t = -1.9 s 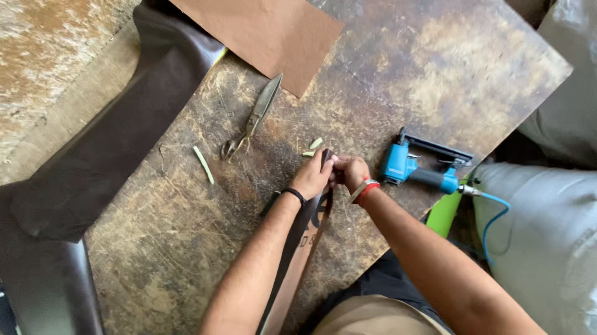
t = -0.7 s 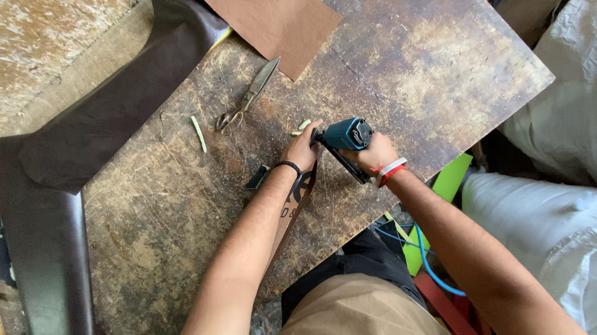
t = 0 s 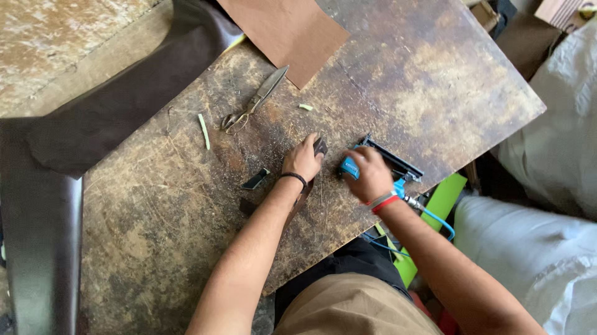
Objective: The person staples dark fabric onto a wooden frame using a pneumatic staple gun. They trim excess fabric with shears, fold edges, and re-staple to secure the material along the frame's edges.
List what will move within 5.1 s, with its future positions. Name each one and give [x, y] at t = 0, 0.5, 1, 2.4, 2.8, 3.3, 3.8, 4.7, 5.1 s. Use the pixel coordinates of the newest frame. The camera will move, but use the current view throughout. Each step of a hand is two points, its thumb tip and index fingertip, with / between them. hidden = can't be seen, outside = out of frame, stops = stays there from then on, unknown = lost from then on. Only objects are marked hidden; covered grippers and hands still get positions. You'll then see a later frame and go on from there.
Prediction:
long plywood strip wrapped in dark fabric: [289, 216] [239, 265] [283, 179] [361, 82] [354, 92] [348, 96] [342, 104] [334, 98] [343, 111]
left hand: [322, 154]/[314, 132] [247, 276]/[231, 260] [304, 169]/[299, 154] [254, 205]/[250, 187] [263, 194]/[261, 177] [265, 192]/[261, 180] [252, 186]/[256, 177] [252, 179]/[252, 176] [252, 178]/[262, 167]
right hand: [348, 177]/[348, 151] [313, 166]/[294, 155] [320, 148]/[304, 140] [278, 181]/[258, 171] [262, 186]/[259, 184] [268, 171]/[269, 193] [267, 172]/[264, 194] [250, 172]/[256, 185] [254, 180]/[259, 190]

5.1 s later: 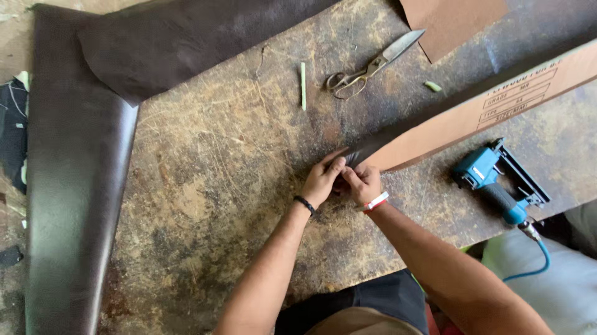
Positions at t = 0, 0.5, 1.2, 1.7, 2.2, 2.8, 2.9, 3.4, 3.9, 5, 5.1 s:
blue pneumatic staple gun: [500, 181] [500, 181] [391, 198] [387, 196] [376, 200] [451, 227] [454, 228] [519, 215] [525, 144] [550, 197] [539, 195]
long plywood strip wrapped in dark fabric: [499, 107] [522, 100] [536, 93] [532, 94] [527, 92] [375, 154] [373, 154] [371, 157] [371, 172] [371, 183] [372, 182]
left hand: [343, 160]/[348, 148] [348, 176]/[346, 151] [353, 174]/[351, 147] [356, 176]/[354, 147] [348, 176]/[355, 146] [187, 237]/[177, 224] [198, 229]/[189, 219] [425, 179]/[423, 167] [425, 183]/[418, 182] [445, 200]/[447, 192] [445, 199]/[447, 187]
right hand: [343, 161]/[343, 175] [450, 168]/[468, 155] [386, 208]/[391, 204] [381, 204]/[389, 204] [371, 207]/[383, 209] [433, 227]/[444, 243] [435, 228]/[447, 244] [488, 214]/[498, 233] [495, 154]/[503, 162] [524, 202]/[533, 207] [518, 202]/[530, 205]

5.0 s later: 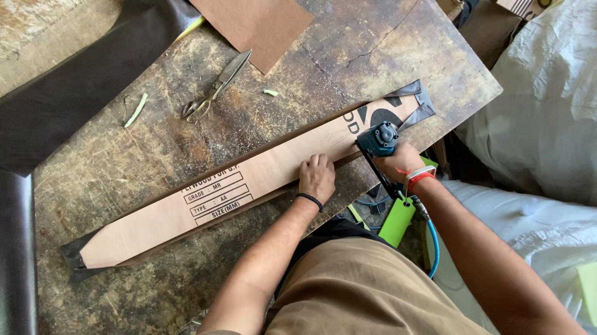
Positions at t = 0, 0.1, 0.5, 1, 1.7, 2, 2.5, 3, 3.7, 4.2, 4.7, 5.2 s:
blue pneumatic staple gun: [382, 150] [379, 150] [377, 147] [365, 170] [361, 163] [357, 154] [236, 183] [246, 189] [252, 210] [248, 207] [285, 206] [339, 198]
long plywood strip wrapped in dark fabric: [261, 179] [261, 178] [261, 175] [258, 173] [255, 175] [257, 169] [267, 161] [264, 163] [258, 166] [258, 166] [259, 169] [258, 177]
left hand: [327, 175]/[327, 168] [327, 174]/[326, 164] [324, 163]/[325, 157] [327, 162]/[315, 148] [324, 156]/[316, 150] [290, 172]/[279, 167] [209, 219]/[206, 219] [213, 212]/[210, 205] [217, 204]/[208, 200] [217, 202]/[210, 198] [215, 205]/[206, 201] [264, 143]/[261, 142]
right hand: [376, 159]/[387, 161] [375, 160]/[389, 160] [375, 161]/[389, 159] [365, 183]/[375, 178] [361, 176]/[378, 172] [355, 164]/[367, 169] [239, 191]/[254, 183] [251, 199]/[269, 190] [258, 224]/[271, 214] [255, 220]/[268, 211] [286, 222]/[301, 214] [339, 219]/[338, 188]

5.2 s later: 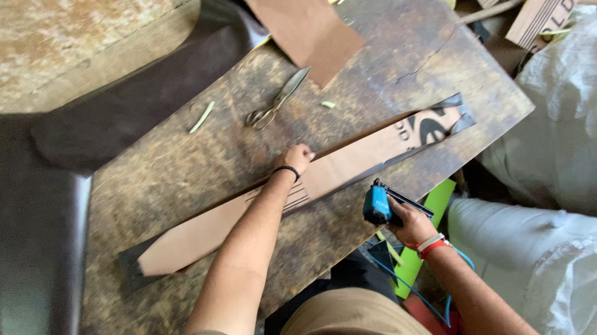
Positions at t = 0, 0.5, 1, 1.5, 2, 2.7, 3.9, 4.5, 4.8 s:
blue pneumatic staple gun: [390, 206] [392, 170] [387, 173] [387, 173] [387, 173] [387, 173] [387, 173] [383, 169] [355, 165]
long plywood strip wrapped in dark fabric: [306, 186] [281, 194] [286, 222] [274, 239] [275, 233] [271, 228] [262, 230] [257, 225] [257, 225]
left hand: [314, 154]/[309, 153] [286, 201]/[272, 201] [283, 251]/[277, 252] [309, 187]/[297, 153] [307, 161]/[308, 136] [310, 168]/[299, 140] [305, 152]/[299, 120] [298, 147]/[295, 111] [297, 149]/[292, 114]
right hand: [389, 227]/[387, 196] [386, 188]/[375, 166] [351, 122]/[338, 138] [329, 143]/[319, 145] [334, 134]/[323, 136] [327, 133]/[316, 139] [311, 132]/[300, 139] [364, 200]/[378, 153] [352, 181]/[361, 159]

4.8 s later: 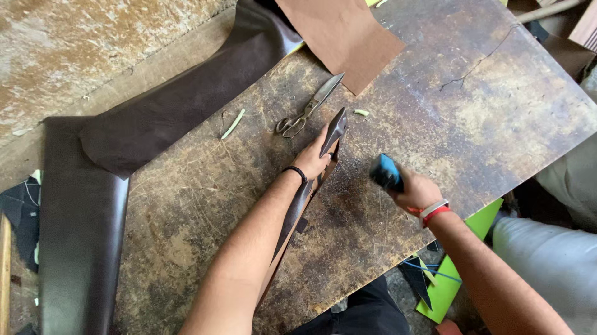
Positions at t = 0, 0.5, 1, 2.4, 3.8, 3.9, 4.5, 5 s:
blue pneumatic staple gun: [392, 177] [365, 139] [368, 137] [405, 175] [400, 170] [399, 167] [364, 140] [352, 165]
long plywood strip wrapped in dark fabric: [285, 234] [286, 233] [287, 233] [306, 227] [298, 223] stops
left hand: [329, 157]/[325, 121] [327, 158]/[329, 122] [325, 161]/[327, 125] [345, 143]/[337, 118] [331, 167]/[326, 128] [330, 167]/[324, 129] [326, 166]/[321, 129] [325, 173]/[321, 127]
right hand: [388, 194]/[398, 170] [362, 150]/[372, 145] [364, 149]/[377, 146] [346, 150]/[336, 159] [379, 189]/[408, 157] [387, 186]/[407, 155] [362, 152]/[381, 153] [355, 177]/[371, 177]

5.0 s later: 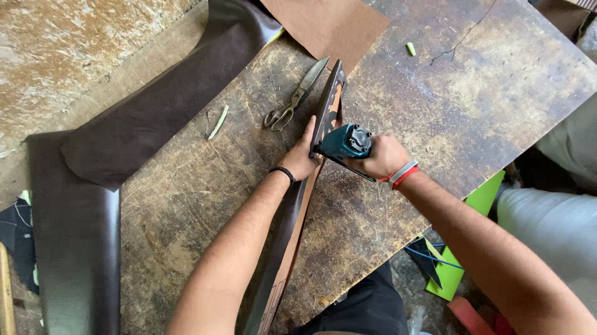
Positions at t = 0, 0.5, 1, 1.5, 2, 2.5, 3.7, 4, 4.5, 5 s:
blue pneumatic staple gun: [345, 148] [361, 159] [233, 192] [129, 299] [91, 329] outside outside outside outside [84, 333]
long plywood strip wrapped in dark fabric: [293, 214] [293, 198] [246, 234] stops
left hand: [319, 160]/[310, 113] [302, 178]/[277, 149] [247, 216]/[193, 198] [152, 322]/[133, 321] outside outside outside outside outside outside
right hand: [350, 161]/[366, 159] [350, 165]/[353, 160] [231, 187]/[232, 188] [141, 273]/[147, 274] [100, 298]/[104, 298] outside [67, 327]/[80, 322] [76, 324]/[89, 320] [81, 317]/[92, 313] [99, 303]/[106, 299]

